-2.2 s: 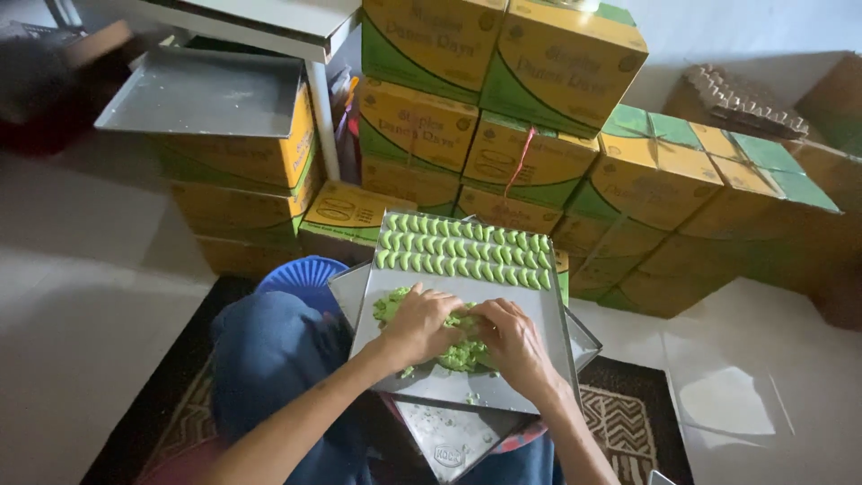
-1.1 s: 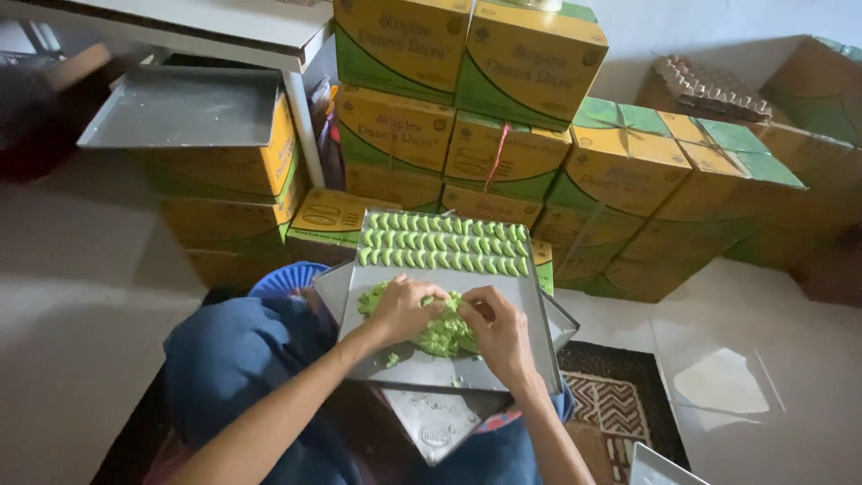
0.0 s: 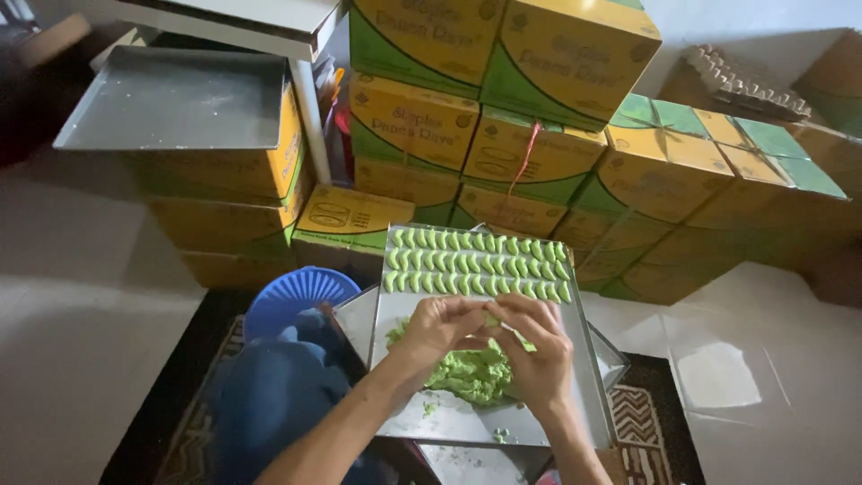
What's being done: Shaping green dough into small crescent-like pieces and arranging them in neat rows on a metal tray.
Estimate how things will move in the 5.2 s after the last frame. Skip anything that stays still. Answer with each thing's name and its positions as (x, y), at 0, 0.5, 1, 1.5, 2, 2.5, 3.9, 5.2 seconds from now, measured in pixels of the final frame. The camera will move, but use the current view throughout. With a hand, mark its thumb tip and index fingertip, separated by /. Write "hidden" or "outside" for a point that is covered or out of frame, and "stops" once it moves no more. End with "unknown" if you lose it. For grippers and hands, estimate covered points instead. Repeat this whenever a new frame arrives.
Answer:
left hand: (487, 315)/(499, 307) (488, 304)/(504, 317) (488, 319)/(494, 307) (477, 315)/(485, 307) (476, 314)/(482, 309) (473, 311)/(472, 310) (470, 310)/(468, 297) (484, 316)/(499, 332)
right hand: (491, 328)/(489, 306) (497, 325)/(495, 312) (485, 336)/(490, 317) (505, 321)/(502, 318) (505, 333)/(499, 316) (500, 348)/(492, 342) (495, 339)/(486, 334) (493, 330)/(492, 315)

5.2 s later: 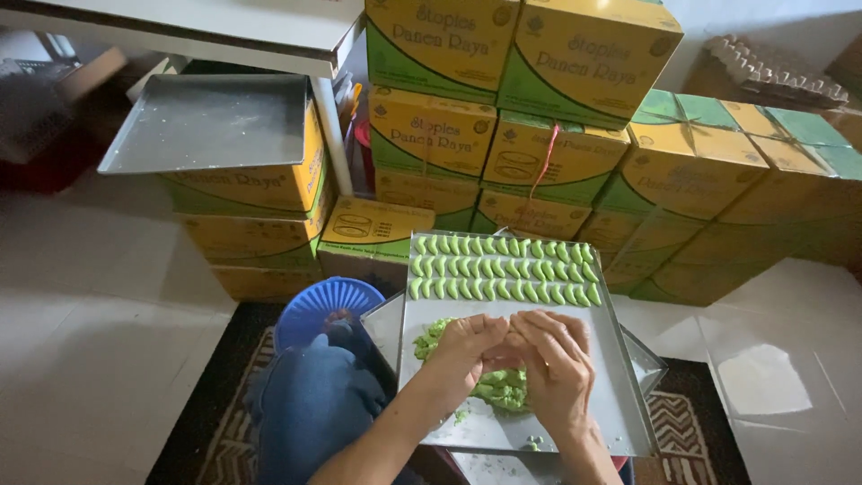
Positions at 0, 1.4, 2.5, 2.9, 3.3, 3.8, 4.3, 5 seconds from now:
small green dough crescent: hidden hidden hidden hidden hidden (464, 355) (492, 331) (510, 321)
left hand: (507, 320)/(524, 336) (451, 286)/(512, 285) (442, 284)/(497, 279) (435, 279)/(489, 276) (428, 280)/(483, 272) (442, 284)/(499, 281) (471, 287)/(500, 294) (501, 309)/(515, 313)
right hand: (518, 335)/(516, 319) (474, 399)/(472, 332) (467, 413)/(458, 350) (471, 428)/(460, 353) (468, 430)/(461, 352) (477, 384)/(471, 329) (500, 336)/(495, 321) (515, 322)/(514, 312)

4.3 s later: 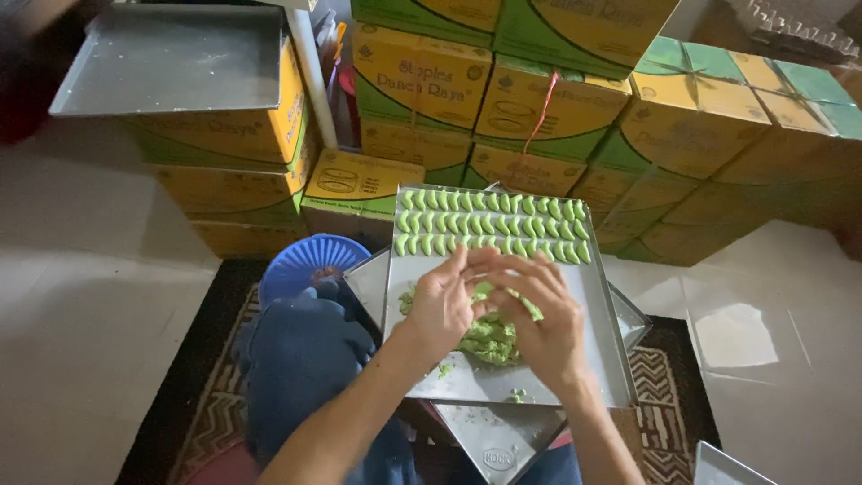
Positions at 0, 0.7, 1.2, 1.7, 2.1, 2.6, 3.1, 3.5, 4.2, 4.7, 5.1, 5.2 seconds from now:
small green dough crescent: (482, 288) (501, 278) (495, 276) (433, 251) (401, 268) stops
left hand: (461, 243)/(491, 251) (492, 266)/(506, 271) (485, 261)/(507, 267) (531, 326)/(542, 341) (529, 335)/(542, 346) (526, 331)/(540, 341) (529, 336)/(539, 340) (375, 241)/(426, 247) (396, 314)/(408, 302) (417, 332)/(421, 316) (419, 333)/(424, 324) (417, 332)/(422, 327)
right hand: (491, 293)/(486, 278) (506, 279)/(506, 269) (501, 280)/(501, 267) (439, 246)/(436, 239) (395, 265)/(396, 262) (399, 268)/(396, 266) (409, 259)/(409, 259) (424, 320)/(420, 290) (405, 321)/(413, 297) (406, 321)/(413, 294) (406, 322)/(414, 308) (407, 325)/(408, 306)

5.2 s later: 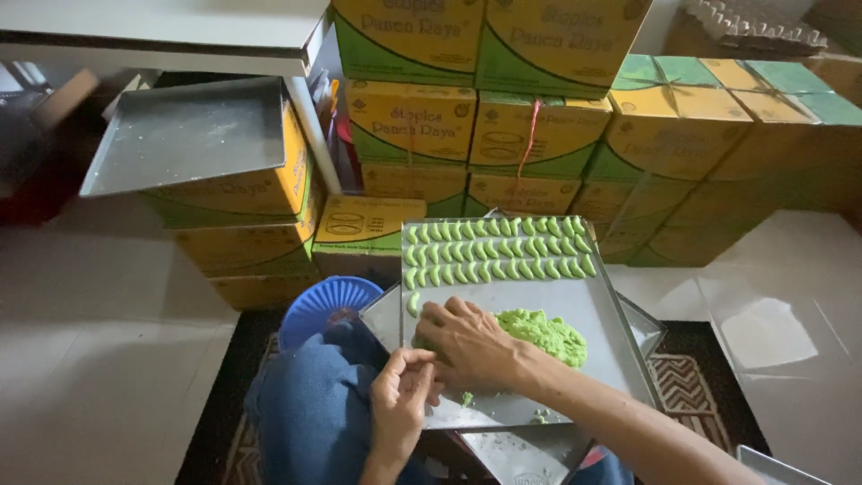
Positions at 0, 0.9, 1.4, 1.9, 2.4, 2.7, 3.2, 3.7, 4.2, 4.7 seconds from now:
large lump of green dough: (517, 341) (516, 341) (512, 339) (514, 343) (538, 334) (535, 339) (549, 341) stops
left hand: (431, 365)/(436, 360) (432, 365)/(436, 363) (444, 366)/(440, 333) (503, 378)/(483, 325) (594, 417)/(575, 344) (575, 403)/(582, 350) (572, 397)/(554, 322) (588, 391)/(582, 331) (553, 383)/(557, 336) (429, 344)/(432, 313)
right hand: (421, 360)/(421, 341) (436, 354)/(430, 337) (458, 351)/(452, 325) (502, 347)/(497, 313) (582, 339)/(582, 304) (589, 346)/(573, 314) (591, 348)/(585, 313) (611, 342)/(597, 315) (620, 349)/(599, 313) (452, 341)/(448, 343)

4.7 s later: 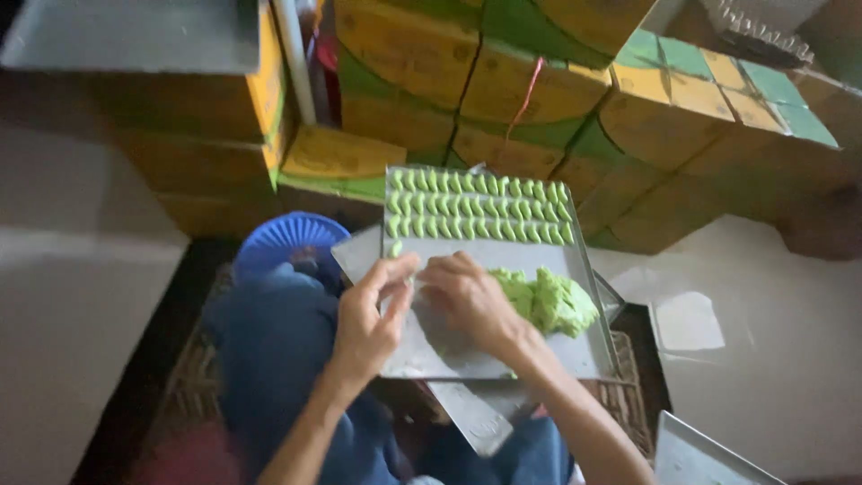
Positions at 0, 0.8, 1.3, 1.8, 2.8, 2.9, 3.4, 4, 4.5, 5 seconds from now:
left hand: (409, 288)/(416, 258) (407, 294)/(417, 268) (407, 299)/(417, 276) (403, 296)/(415, 274) (393, 290)/(400, 261) stops
right hand: (429, 289)/(425, 291) (465, 295)/(433, 278) (448, 279)/(433, 269) (452, 263)/(443, 245) (433, 288)/(422, 286) (432, 285)/(422, 282) (444, 284)/(439, 280) (453, 259)/(450, 260) (459, 255)/(450, 251) (450, 266)/(446, 262)

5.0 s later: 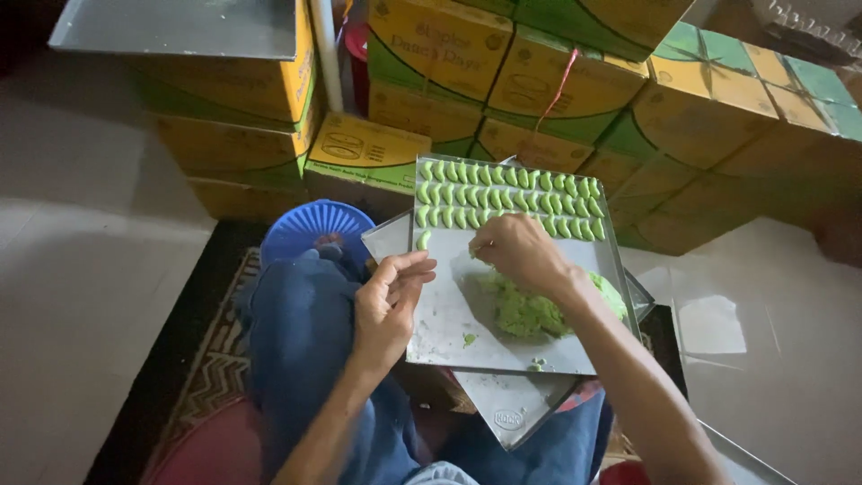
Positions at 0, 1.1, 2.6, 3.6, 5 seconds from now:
left hand: (420, 277)/(430, 254) (440, 276)/(453, 262) (548, 291)/(556, 264) (538, 275)/(539, 266) (543, 271)/(551, 271)
right hand: (476, 256)/(472, 252) (521, 262)/(504, 243) (565, 281)/(559, 261) (539, 280)/(547, 267) (551, 276)/(545, 273)

